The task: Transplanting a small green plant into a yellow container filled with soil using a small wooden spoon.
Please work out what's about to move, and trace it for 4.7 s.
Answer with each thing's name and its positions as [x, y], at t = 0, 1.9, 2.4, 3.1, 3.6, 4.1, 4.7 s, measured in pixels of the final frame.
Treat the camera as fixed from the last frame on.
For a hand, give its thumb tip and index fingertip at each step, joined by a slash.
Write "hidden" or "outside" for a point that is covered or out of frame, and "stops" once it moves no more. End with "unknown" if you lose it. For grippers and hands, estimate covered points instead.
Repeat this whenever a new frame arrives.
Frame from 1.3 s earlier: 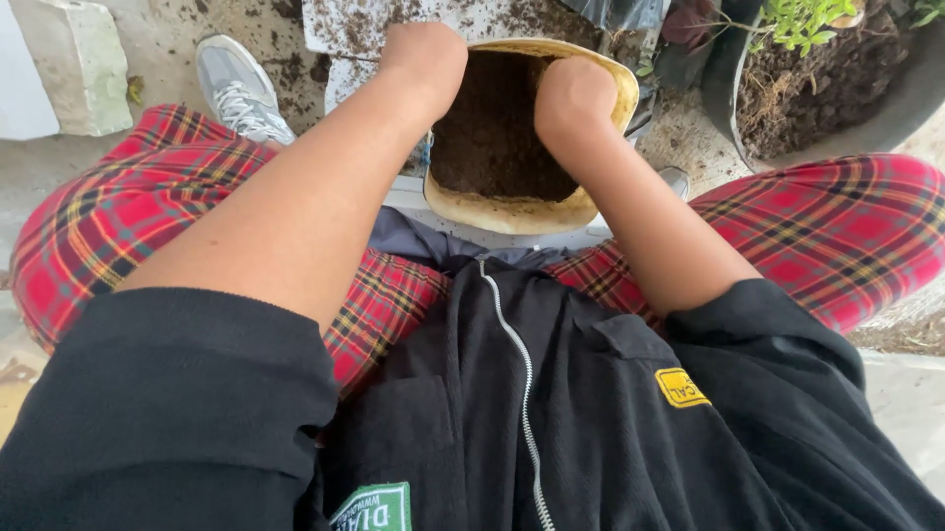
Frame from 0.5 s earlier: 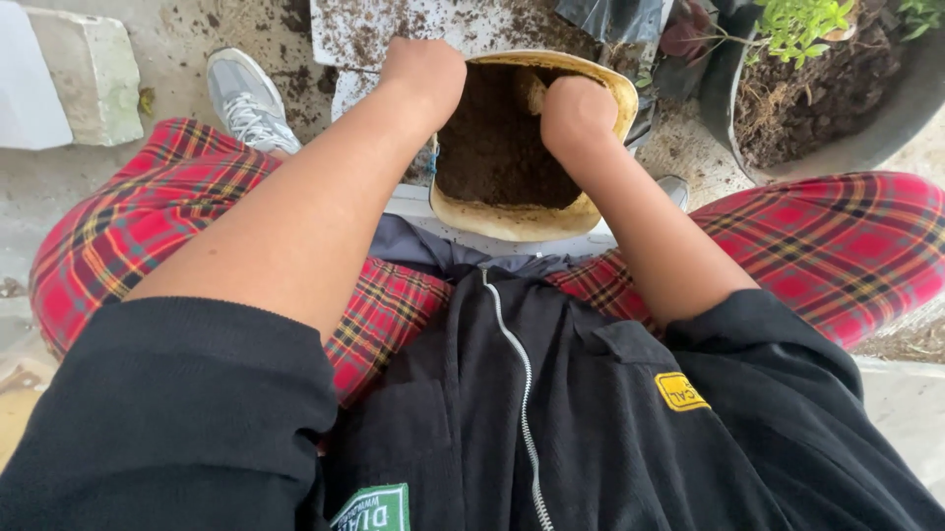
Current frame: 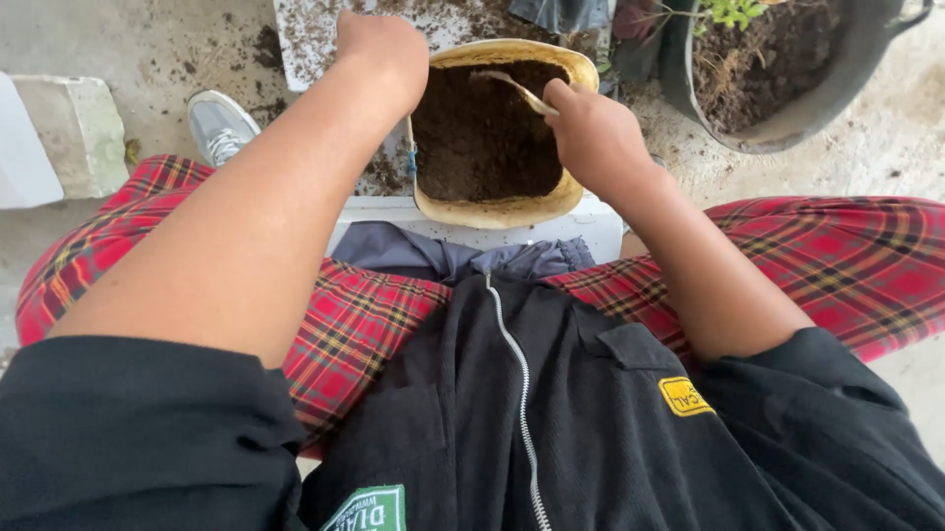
small wooden spoon: [526, 94] outside [888, 117] [877, 119] stops
yellow plastic container: [498, 134] [562, 127] stops
right hand: [554, 121]/[560, 110] outside [894, 142]/[889, 152] [924, 101]/[927, 111] [881, 143]/[869, 149] [920, 130]/outside [877, 128]/[870, 134]

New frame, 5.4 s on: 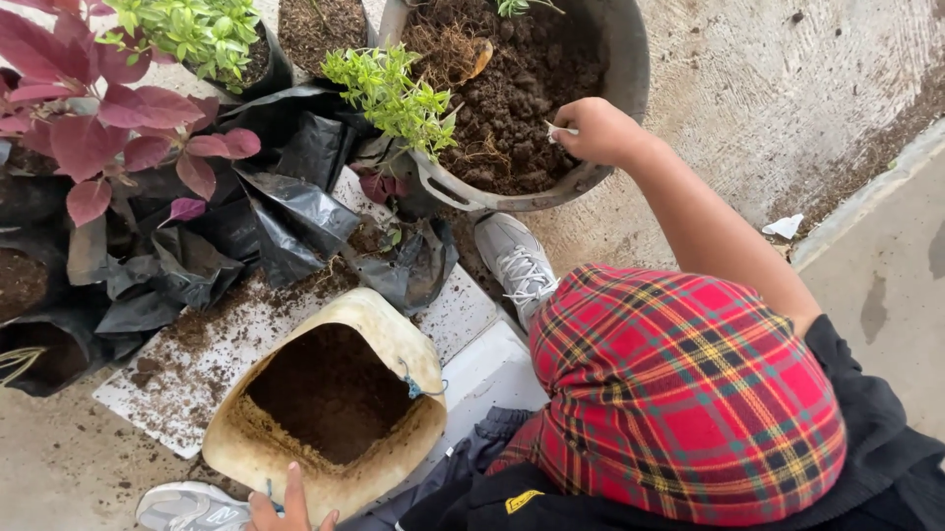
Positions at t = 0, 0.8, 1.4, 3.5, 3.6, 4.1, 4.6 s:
small wooden spoon: [555, 131] [555, 99] [315, 333] [548, 25] [525, 44] [624, 27] [603, 47]
left hand: [335, 513]/[294, 467] [261, 530]/[222, 481] outside unknown
right hand: [563, 134]/[560, 135] [565, 109]/[558, 105] [343, 329]/[316, 314] [581, 42]/[557, 27] [567, 56]/[548, 55] [665, 44]/[646, 24] [635, 22]/[648, 47]

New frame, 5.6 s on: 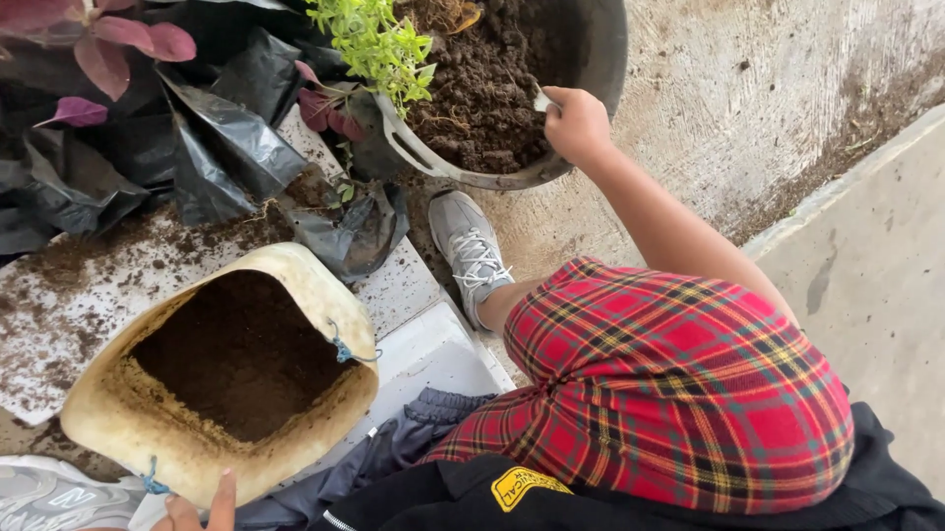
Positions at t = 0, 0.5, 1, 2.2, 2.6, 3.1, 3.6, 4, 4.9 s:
small wooden spoon: [542, 100] [526, 87] [563, 88] hidden [235, 277] [267, 293] [273, 305] [263, 299] [193, 363]
right hand: [555, 111]/[547, 91] [535, 93]/[528, 70] [569, 93]/[563, 70] unknown

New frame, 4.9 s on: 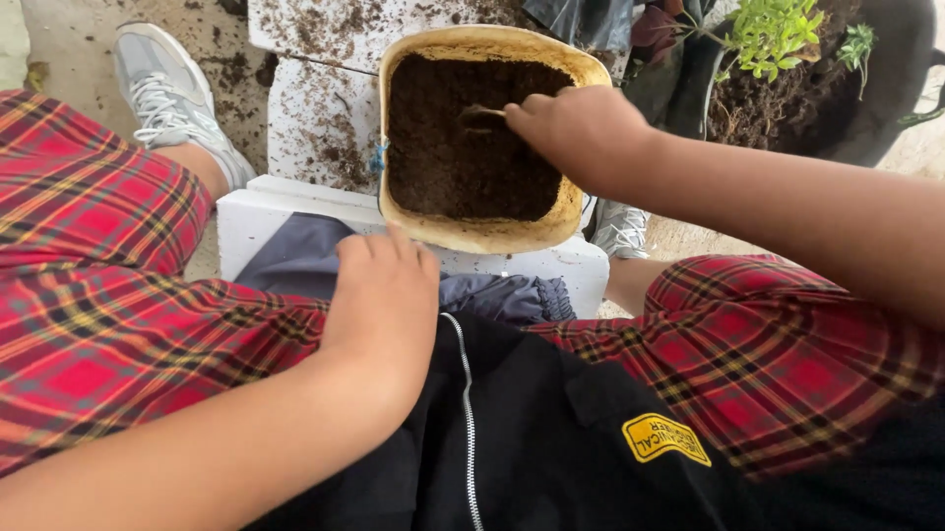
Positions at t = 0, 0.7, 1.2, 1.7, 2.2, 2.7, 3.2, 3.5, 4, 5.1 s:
small wooden spoon: [495, 115] [520, 96] [500, 214] [470, 151] [527, 182] [422, 94] [520, 60] [478, 61] [434, 82] [514, 180]
left hand: [402, 293]/[393, 248] [383, 282]/[396, 247] [374, 292]/[402, 238] [391, 151]/[370, 134] [373, 158]/[362, 105] [373, 168]/[357, 113] [370, 164]/[349, 110] [369, 164]/[349, 110] [372, 168]/[351, 118] [372, 167]/[349, 119]
right hand: [562, 136]/[513, 102] [589, 118]/[559, 110] [560, 207]/[532, 205] [529, 166]/[483, 149] [574, 183]/[573, 182] [472, 96]/[417, 76] [578, 84]/[553, 58] [548, 66]/[531, 67] [489, 93]/[436, 70] [579, 172]/[567, 167]

